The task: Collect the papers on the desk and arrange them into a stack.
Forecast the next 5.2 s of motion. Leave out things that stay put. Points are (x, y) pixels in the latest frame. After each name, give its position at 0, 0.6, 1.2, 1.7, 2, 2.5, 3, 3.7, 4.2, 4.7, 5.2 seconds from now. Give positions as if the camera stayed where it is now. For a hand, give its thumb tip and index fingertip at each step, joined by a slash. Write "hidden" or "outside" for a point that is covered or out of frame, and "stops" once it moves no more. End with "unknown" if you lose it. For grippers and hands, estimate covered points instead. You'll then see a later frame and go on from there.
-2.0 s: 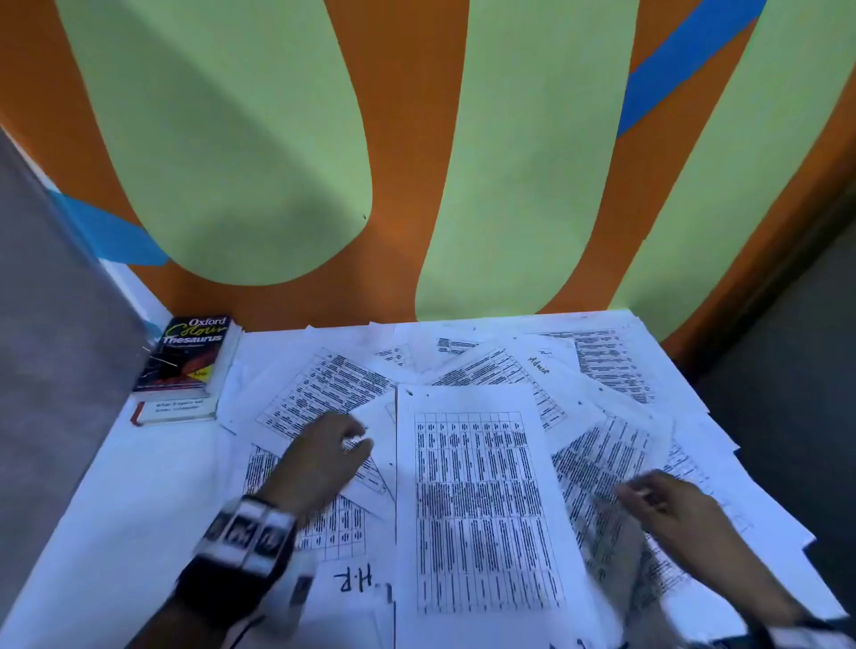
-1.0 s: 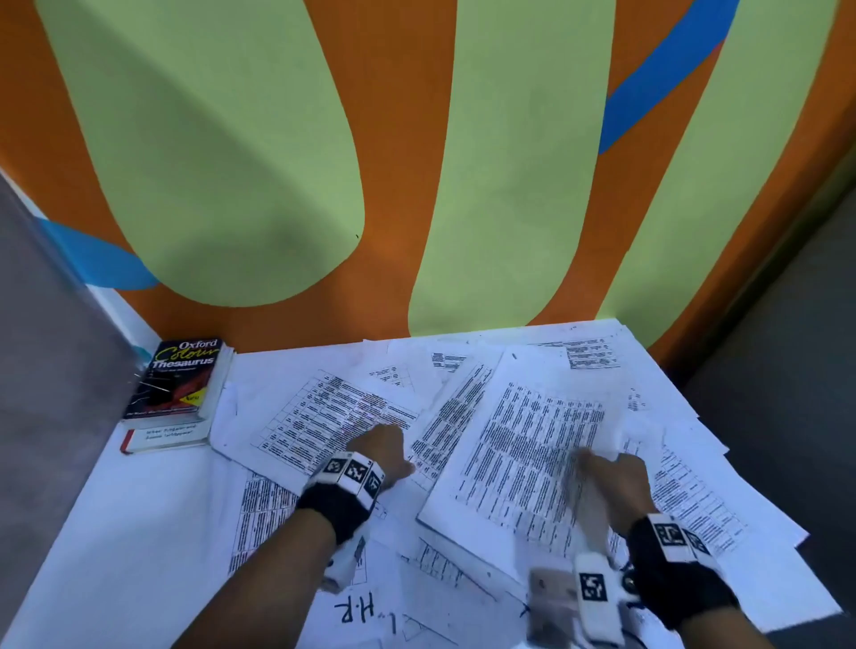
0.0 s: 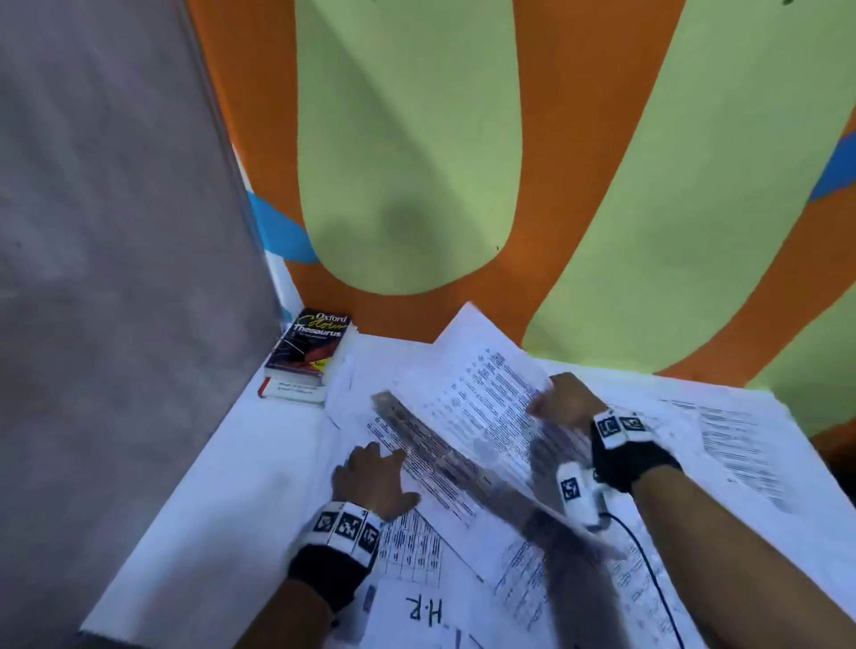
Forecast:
stack of printed papers: (492, 418) (512, 408) (577, 364) (584, 390) (546, 354) (390, 285) (360, 265) (289, 260) (290, 249) (309, 258) (283, 286)
printed table sheet: (428, 468) (453, 289) hidden hidden hidden hidden hidden hidden hidden hidden hidden
printed sheet marked H.R.: (404, 549) (404, 549) (404, 549) (404, 549) (404, 549) (403, 501) (399, 473) (416, 416) (461, 340) (427, 488) (389, 415)
left hand: (419, 495)/(401, 450) (441, 434)/(396, 394) (511, 354)/(487, 323) (534, 393)/(511, 397) (500, 341)/(480, 364) (370, 297)/(360, 305) (334, 276)/(328, 284) (268, 277)/(264, 281) (279, 269)/(277, 280) (291, 272)/(285, 308) (271, 302)/(265, 322)
right hand: (528, 408)/(540, 415) (556, 395)/(558, 379) (619, 387)/(650, 340) (625, 409)/(649, 371) (617, 393)/(645, 371) (410, 504)/(462, 441) (459, 455)/(461, 460) (459, 387)/(453, 379) (548, 335)/(551, 332) (435, 429)/(417, 429) (478, 386)/(454, 364)

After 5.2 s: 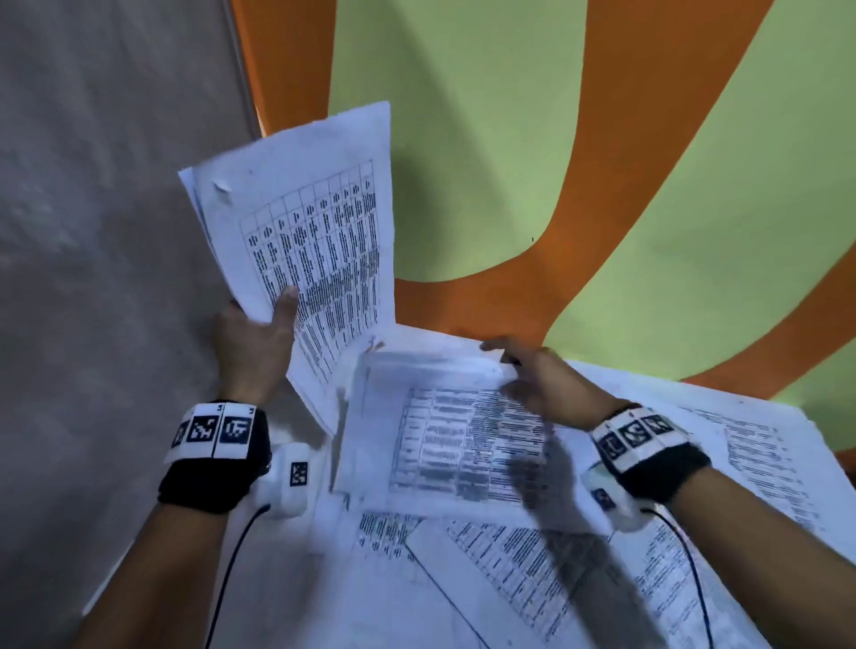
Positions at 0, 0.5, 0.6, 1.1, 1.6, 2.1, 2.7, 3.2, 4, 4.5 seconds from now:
stack of printed papers: (310, 268) (505, 354) (506, 363) (552, 354) (530, 350) (441, 300) (428, 288) (453, 310) (453, 305) (413, 304)
printed sheet marked 12: (528, 575) (528, 575) (528, 575) (528, 575) (528, 575) (530, 561) (763, 588) (666, 636) (630, 433) (630, 404)
left hand: (297, 285)/(291, 307) (447, 311)/(454, 308) (447, 303)/(455, 320) (512, 332)/(483, 338) (493, 349)/(483, 379) (402, 299)/(395, 334) (393, 294)/(387, 307) (417, 310)/(408, 313) (422, 302)/(413, 326) (384, 301)/(371, 314)
right hand: (507, 386)/(485, 361) (585, 345)/(571, 333) (580, 361)/(570, 344) (611, 366)/(631, 337) (595, 432)/(608, 389) (540, 518)/(483, 451) (742, 437)/(703, 432) (636, 534)/(597, 487) (632, 396)/(627, 379) (636, 381)/(631, 351)

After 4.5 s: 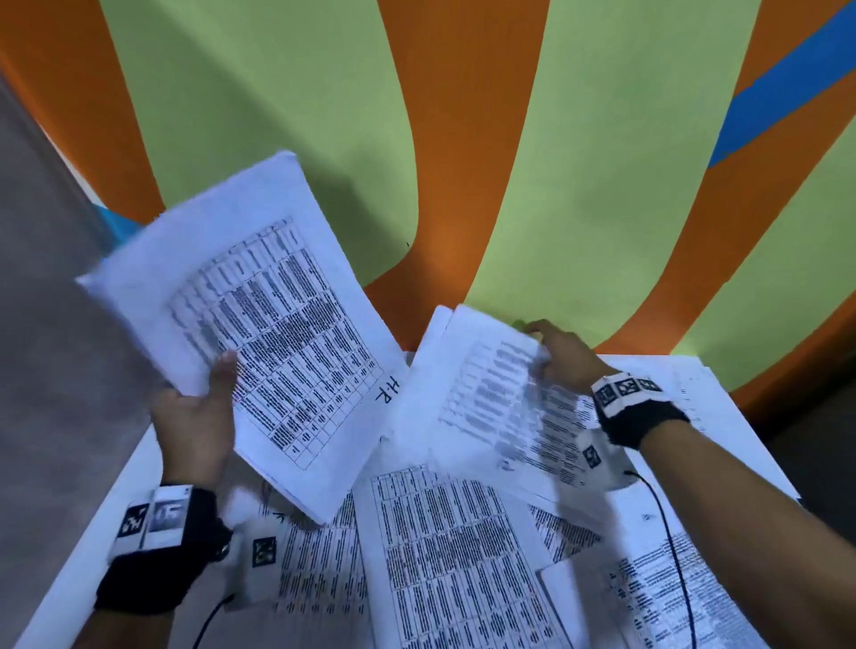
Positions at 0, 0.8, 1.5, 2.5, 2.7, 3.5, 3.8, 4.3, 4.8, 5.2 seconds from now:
stack of printed papers: (274, 341) (454, 364) (466, 356) (470, 423) (472, 416) (333, 368) (319, 360) (348, 326) (332, 316) (299, 320)
printed sheet marked 12: (508, 401) (641, 304) hidden hidden hidden hidden hidden hidden hidden hidden
printed sheet marked HR: (675, 595) (675, 595) (675, 595) (675, 595) (675, 595) outside (692, 556) (620, 445) (612, 426) (640, 285)
left hand: (233, 346)/(228, 362) (407, 342)/(397, 345) (418, 367)/(388, 376) (427, 422)/(414, 406) (453, 454)/(423, 440) (315, 390)/(291, 405) (306, 372)/(271, 423) (338, 353)/(315, 343) (323, 335)/(283, 384) (278, 344)/(259, 381)
right hand: (536, 367)/(528, 337) (573, 297)/(541, 311) (562, 377)/(596, 324) (563, 406)/(573, 386) (540, 439)/(553, 426) (684, 550)/(634, 521) (680, 475)/(676, 472) (614, 392)/(597, 381) (608, 380)/(595, 371) (674, 236)/(699, 235)

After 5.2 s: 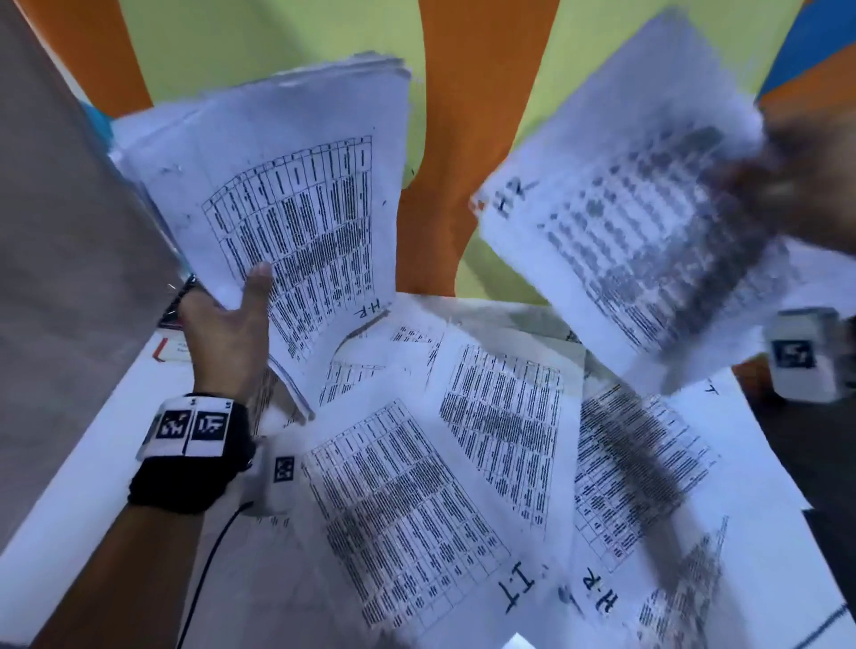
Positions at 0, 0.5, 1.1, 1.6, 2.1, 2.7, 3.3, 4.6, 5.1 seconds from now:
stack of printed papers: (288, 234) (249, 258) (249, 258) (281, 271) (337, 304) (494, 397) (503, 331) (387, 264) (260, 231)
printed sheet marked HR: (655, 221) (391, 519) (430, 491) (486, 472) (496, 444) hidden hidden hidden hidden
printed sheet marked H.R: (639, 468) (639, 468) (639, 468) (639, 468) (639, 468) (639, 468) (639, 468) (586, 513) (467, 479)
left hand: (264, 257)/(244, 294) (210, 274)/(181, 273) (216, 268)/(220, 306) (251, 279)/(231, 317) (349, 296)/(345, 306) (414, 369)/(417, 347) (447, 322)/(412, 341) (361, 271)/(320, 324) (225, 230)/(212, 292)
right hand: (703, 171)/(731, 173) (466, 417)/(469, 427) (501, 427)/(515, 432) (563, 428)/(587, 405) (613, 335)/(611, 328) (565, 379)/(562, 380) (558, 334)/(597, 286) (584, 483)/(528, 413) (436, 421)/(426, 410)

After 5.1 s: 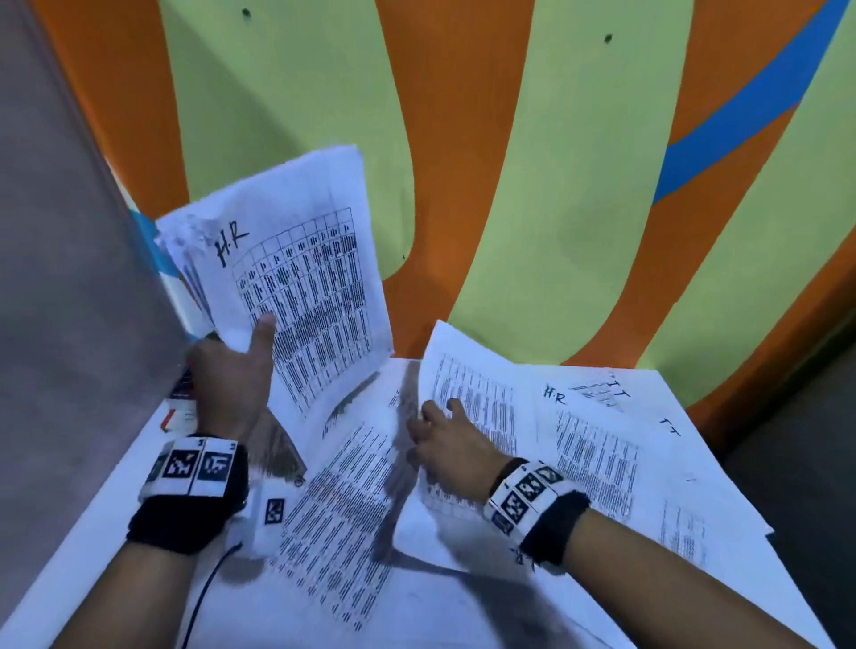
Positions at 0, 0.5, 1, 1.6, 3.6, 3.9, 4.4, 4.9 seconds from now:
stack of printed papers: (297, 305) (210, 301) (191, 288) (99, 301) (473, 381) (466, 432) (505, 354) (521, 355)
printed sheet marked H.R: (468, 515) (353, 545) (333, 525) (281, 539) (613, 325) hidden hidden hidden
left hand: (270, 306)/(256, 355) (170, 313)/(169, 323) (156, 306)/(152, 321) (57, 324)/(60, 333) (435, 322)/(433, 334) (429, 397)/(428, 380) (468, 329)/(383, 244) (464, 337)/(454, 308)
right hand: (435, 468)/(425, 458) (323, 509)/(303, 491) (330, 450)/(319, 457) (257, 490)/(255, 489) (578, 386)/(576, 387) (557, 400)/(542, 395) (564, 331)/(607, 302) (585, 344)/(601, 328)

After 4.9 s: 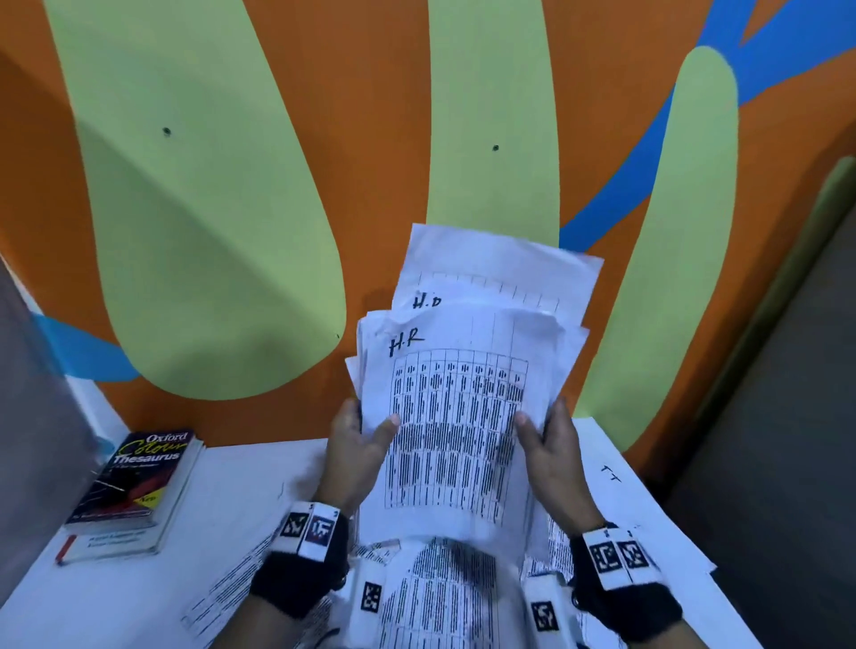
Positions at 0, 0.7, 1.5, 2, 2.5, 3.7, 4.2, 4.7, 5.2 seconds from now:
stack of printed papers: (455, 428) (466, 421) (457, 425) (457, 447) (393, 417) (125, 399) (215, 374) (280, 381) (331, 385)
printed table sheet: (234, 589) (234, 589) (234, 589) (234, 589) (234, 589) (227, 601) (440, 531) (436, 553) (540, 586)
left hand: (398, 416)/(386, 388) (407, 400)/(388, 370) (395, 408)/(384, 381) (403, 422)/(387, 394) (348, 422)/(322, 452) (92, 412)/(54, 481) (183, 385)/(135, 448) (253, 387)/(207, 446) (297, 395)/(258, 449)
right hand: (512, 411)/(525, 394) (518, 409)/(535, 389) (513, 432)/(520, 399) (509, 444)/(527, 413) (459, 404)/(463, 403) (304, 505)/(280, 500) (516, 529)/(513, 533) (495, 543)/(528, 514) (592, 597)/(630, 586)

